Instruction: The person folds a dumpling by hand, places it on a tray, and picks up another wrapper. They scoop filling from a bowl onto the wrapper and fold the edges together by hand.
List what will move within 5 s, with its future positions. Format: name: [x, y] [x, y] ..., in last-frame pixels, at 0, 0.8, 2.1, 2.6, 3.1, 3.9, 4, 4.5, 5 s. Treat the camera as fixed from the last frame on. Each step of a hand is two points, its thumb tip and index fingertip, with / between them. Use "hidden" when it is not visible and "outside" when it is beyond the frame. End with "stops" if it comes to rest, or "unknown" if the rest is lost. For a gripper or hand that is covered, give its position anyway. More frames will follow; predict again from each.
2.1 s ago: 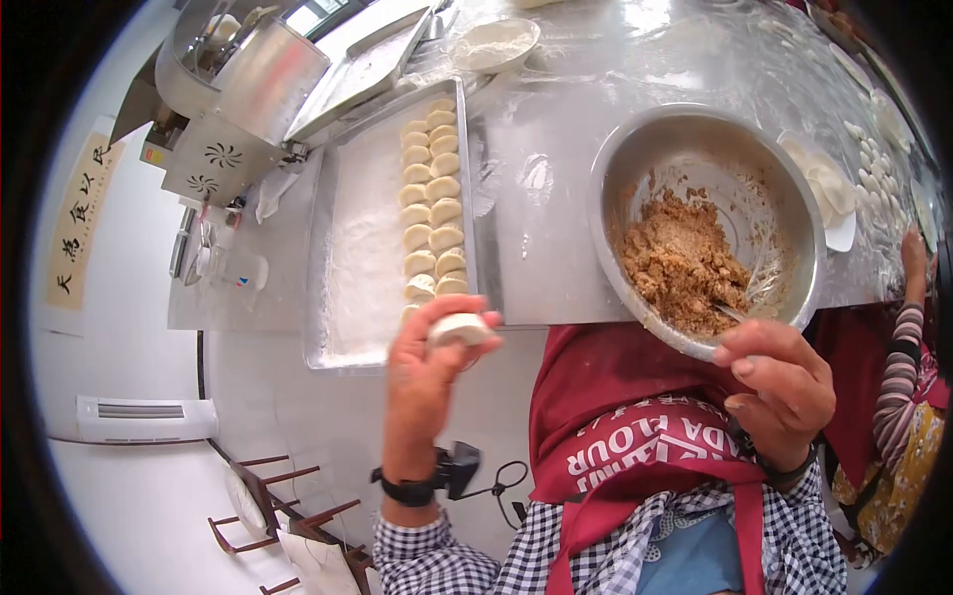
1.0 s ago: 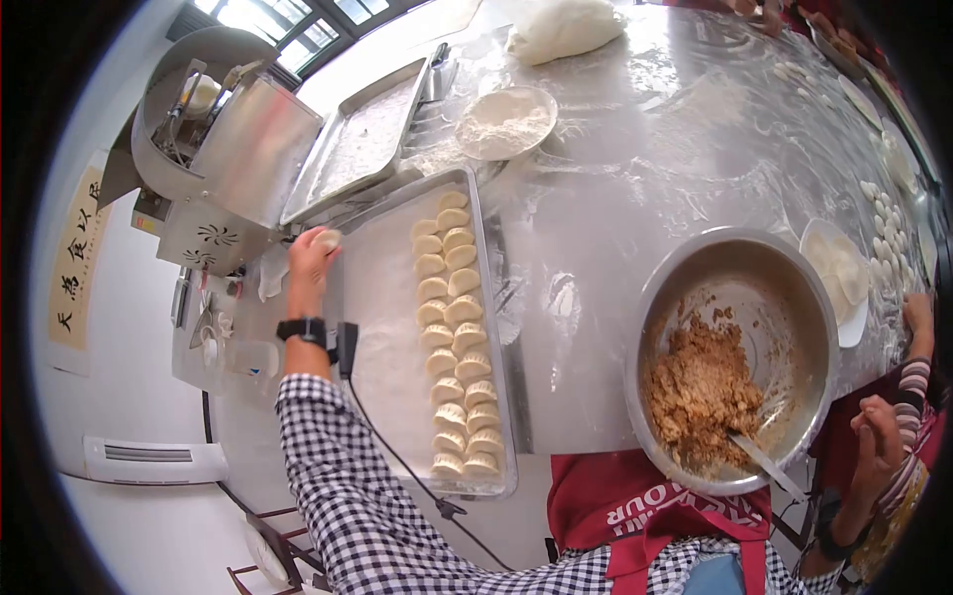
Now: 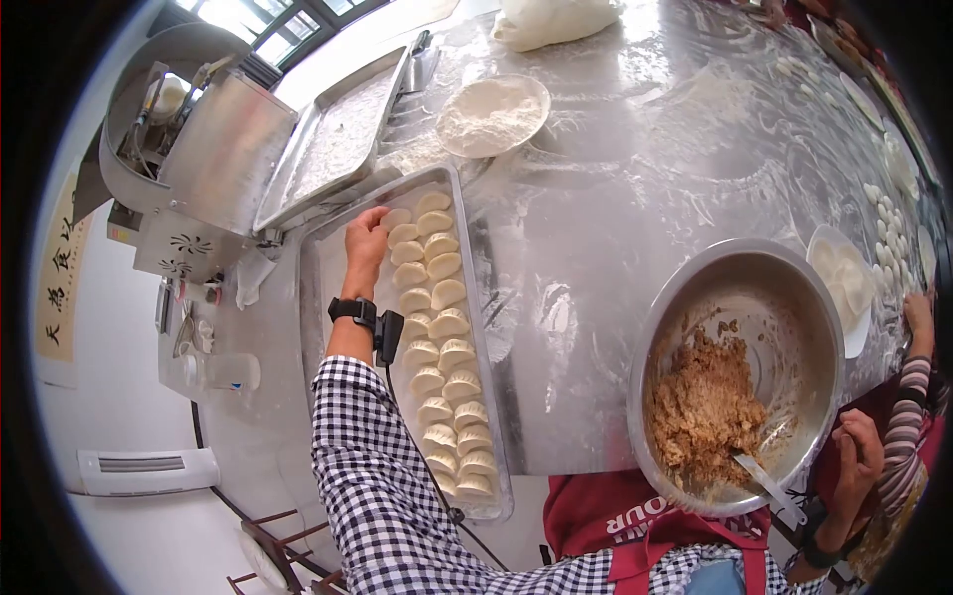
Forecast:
folded dumpling: [395, 219] [401, 216] [434, 229] stops
round dumpling wrapper: hidden hidden [835, 307] [784, 493] [692, 505] [660, 519] [661, 518] [664, 526] [699, 538]
flat metal filling spatula: [770, 488] [770, 488] [770, 488] [770, 488] [763, 481] [798, 481] [797, 484] [792, 486] [781, 493]
left hand: [384, 226]/[387, 208] [387, 220]/[387, 213] [629, 580]/[645, 560] [733, 483]/[761, 450] [699, 502]/[701, 472] [665, 513]/[662, 497] [664, 513]/[664, 497] [665, 523]/[666, 507] [702, 536]/[706, 523]
right hand: [844, 438]/[846, 431] [838, 435]/[839, 430] [854, 297]/[854, 297] [806, 501]/[811, 491] [776, 517]/[782, 510] [797, 494]/[802, 488] [795, 497]/[799, 490] [793, 497]/[798, 490] [787, 504]/[790, 498]

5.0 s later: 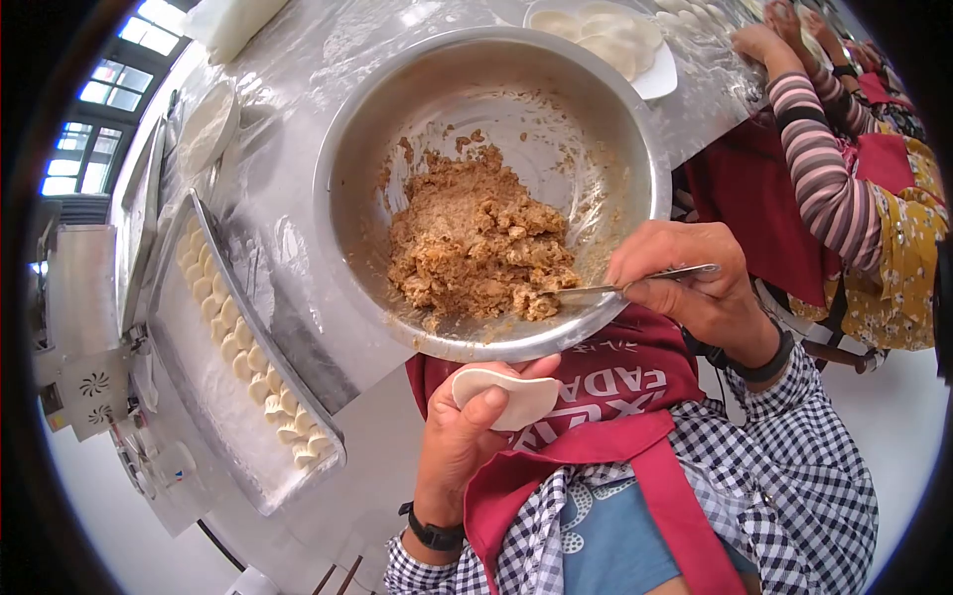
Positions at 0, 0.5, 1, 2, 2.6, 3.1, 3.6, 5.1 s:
round dumpling wrapper: [506, 397] [483, 401] [437, 347] [435, 318] [379, 378] [396, 389] [385, 395] [406, 403]
flat metal filling spatula: [625, 283] [580, 237] [567, 284] [504, 346] [562, 298] [549, 308] [555, 286] [559, 276]
left hand: [499, 393]/[513, 372] [480, 395]/[497, 372] [373, 343]/[422, 293] [392, 318]/[418, 266] [332, 387]/[345, 332] [349, 394]/[366, 341] [343, 403]/[359, 352] [363, 405]/[384, 355]
right hand: [629, 290]/[627, 280] [588, 214]/[574, 214] [635, 276]/[619, 261] [575, 405]/[561, 394] [582, 313]/[576, 301] [564, 317]/[557, 304] [580, 286]/[567, 278] [605, 299]/[600, 290]

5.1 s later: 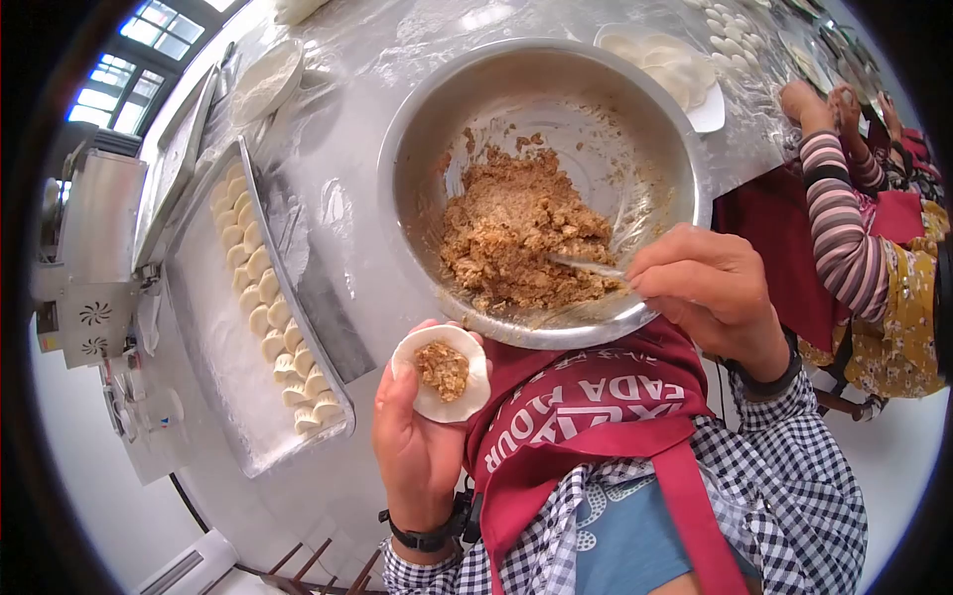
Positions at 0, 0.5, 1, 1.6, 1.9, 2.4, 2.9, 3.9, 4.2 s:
round dumpling wrapper: [442, 372] [506, 344] [522, 353] [519, 375] [521, 377] [516, 364] [511, 356] [524, 363] [531, 360]
flat metal filling spatula: [610, 271] [623, 284] [567, 275] hidden hidden hidden hidden hidden hidden
left hand: [401, 366]/[426, 323] [471, 328]/[498, 284] [484, 339]/[526, 293] [544, 379]/[545, 313] [545, 396]/[532, 325] [552, 377]/[519, 310] [555, 359]/[527, 303] [554, 361]/[531, 298] [561, 371]/[538, 297]
right hand: [651, 296]/[650, 285] [662, 345]/[665, 298] [589, 376]/[587, 355] [555, 366]/[565, 344] [570, 378]/[574, 336] [553, 373]/[565, 330] [553, 358]/[563, 324] [548, 353]/[556, 329] [543, 362]/[555, 320]

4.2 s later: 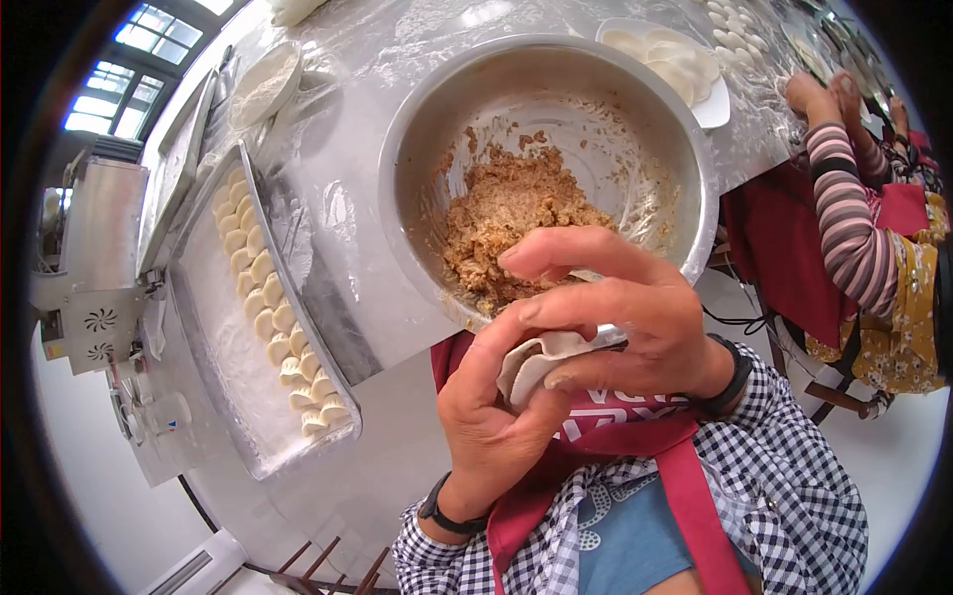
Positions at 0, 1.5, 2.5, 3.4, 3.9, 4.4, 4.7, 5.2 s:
round dumpling wrapper: [536, 366] [522, 342] [526, 343] [525, 328] [526, 326] [532, 337] [535, 341] [541, 344]
left hand: [567, 375]/[543, 301] [544, 363]/[525, 298] [550, 349]/[526, 288] [541, 346]/[527, 285] [532, 339]/[515, 284] [560, 339]/[536, 279] [557, 342]/[528, 281] [553, 346]/[531, 279]
right hand: [548, 368]/[560, 326] [545, 346]/[555, 325] [543, 357]/[554, 330] [561, 343]/[569, 321] [554, 328]/[560, 308] [547, 337]/[554, 313] [546, 348]/[553, 320] [548, 345]/[553, 326]

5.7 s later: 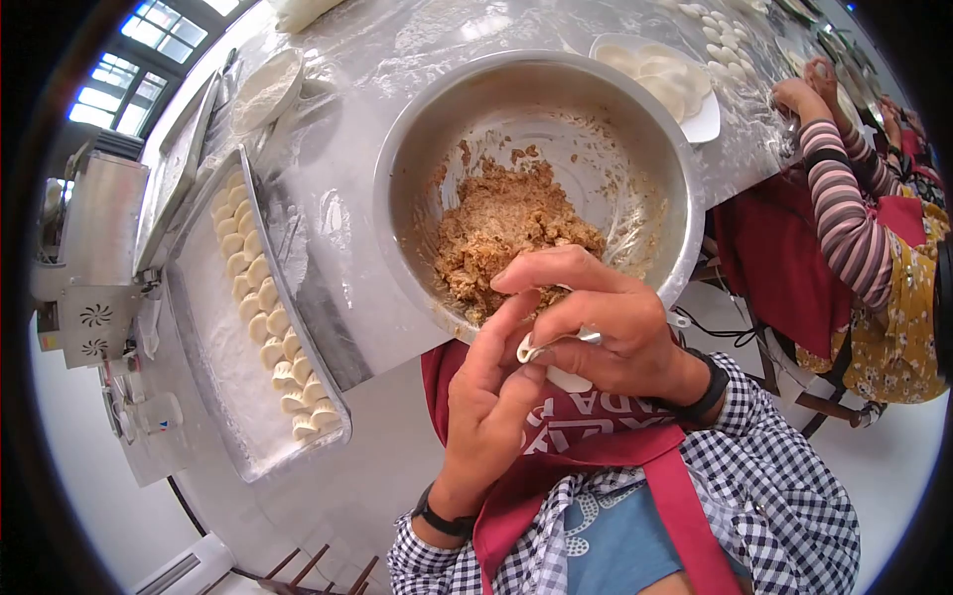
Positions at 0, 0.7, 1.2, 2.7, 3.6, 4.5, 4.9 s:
round dumpling wrapper: [551, 361] [553, 371] [553, 362] [529, 371] [533, 356] [521, 384] [519, 381]
left hand: [536, 364]/[525, 296] [464, 342]/[533, 317] [471, 346]/[538, 318] [501, 353]/[530, 316] [495, 342]/[528, 301] [492, 350]/[525, 314] [470, 343]/[517, 306]
right hand: [539, 350]/[544, 337] [534, 391]/[528, 357] [533, 360]/[542, 346] [532, 371]/[526, 354] [530, 380]/[534, 353] [534, 390]/[526, 359] [524, 384]/[518, 348]

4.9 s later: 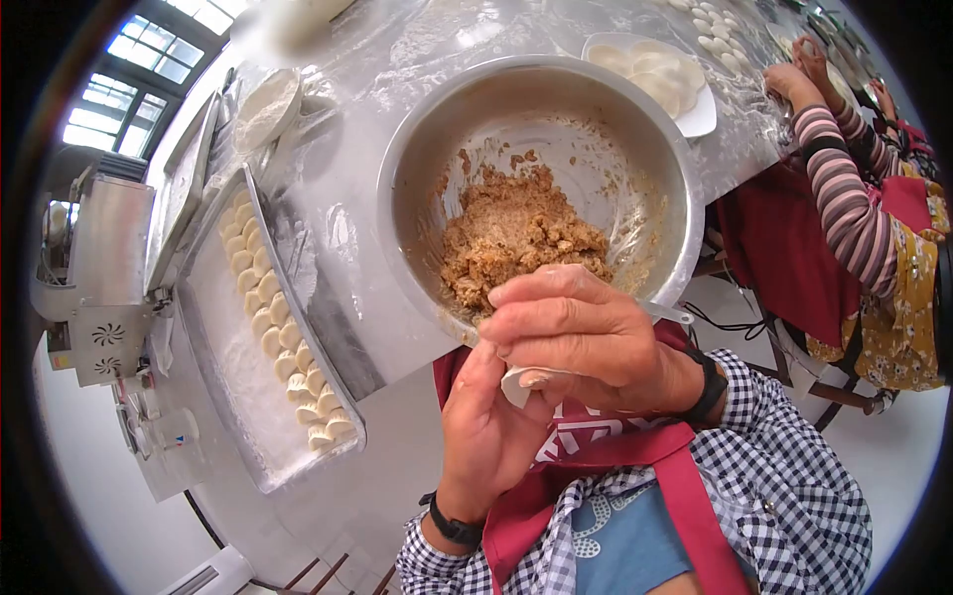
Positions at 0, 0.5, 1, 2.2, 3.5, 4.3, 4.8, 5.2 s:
round dumpling wrapper: [524, 384] [521, 386] [528, 383] hidden hidden hidden [565, 381] [561, 365]
left hand: [476, 348]/[520, 310] [473, 351]/[515, 312] [473, 351]/[518, 308] [563, 375]/[592, 328] [527, 359]/[587, 324] [516, 363]/[589, 338] [469, 347]/[560, 319] [462, 334]/[547, 299]
right hand: [528, 386]/[520, 351] [522, 389]/[515, 358] [526, 389]/[516, 357] [554, 417]/[584, 409] [573, 396]/[581, 384] [569, 414]/[572, 407] [557, 401]/[549, 379] [540, 389]/[535, 349]

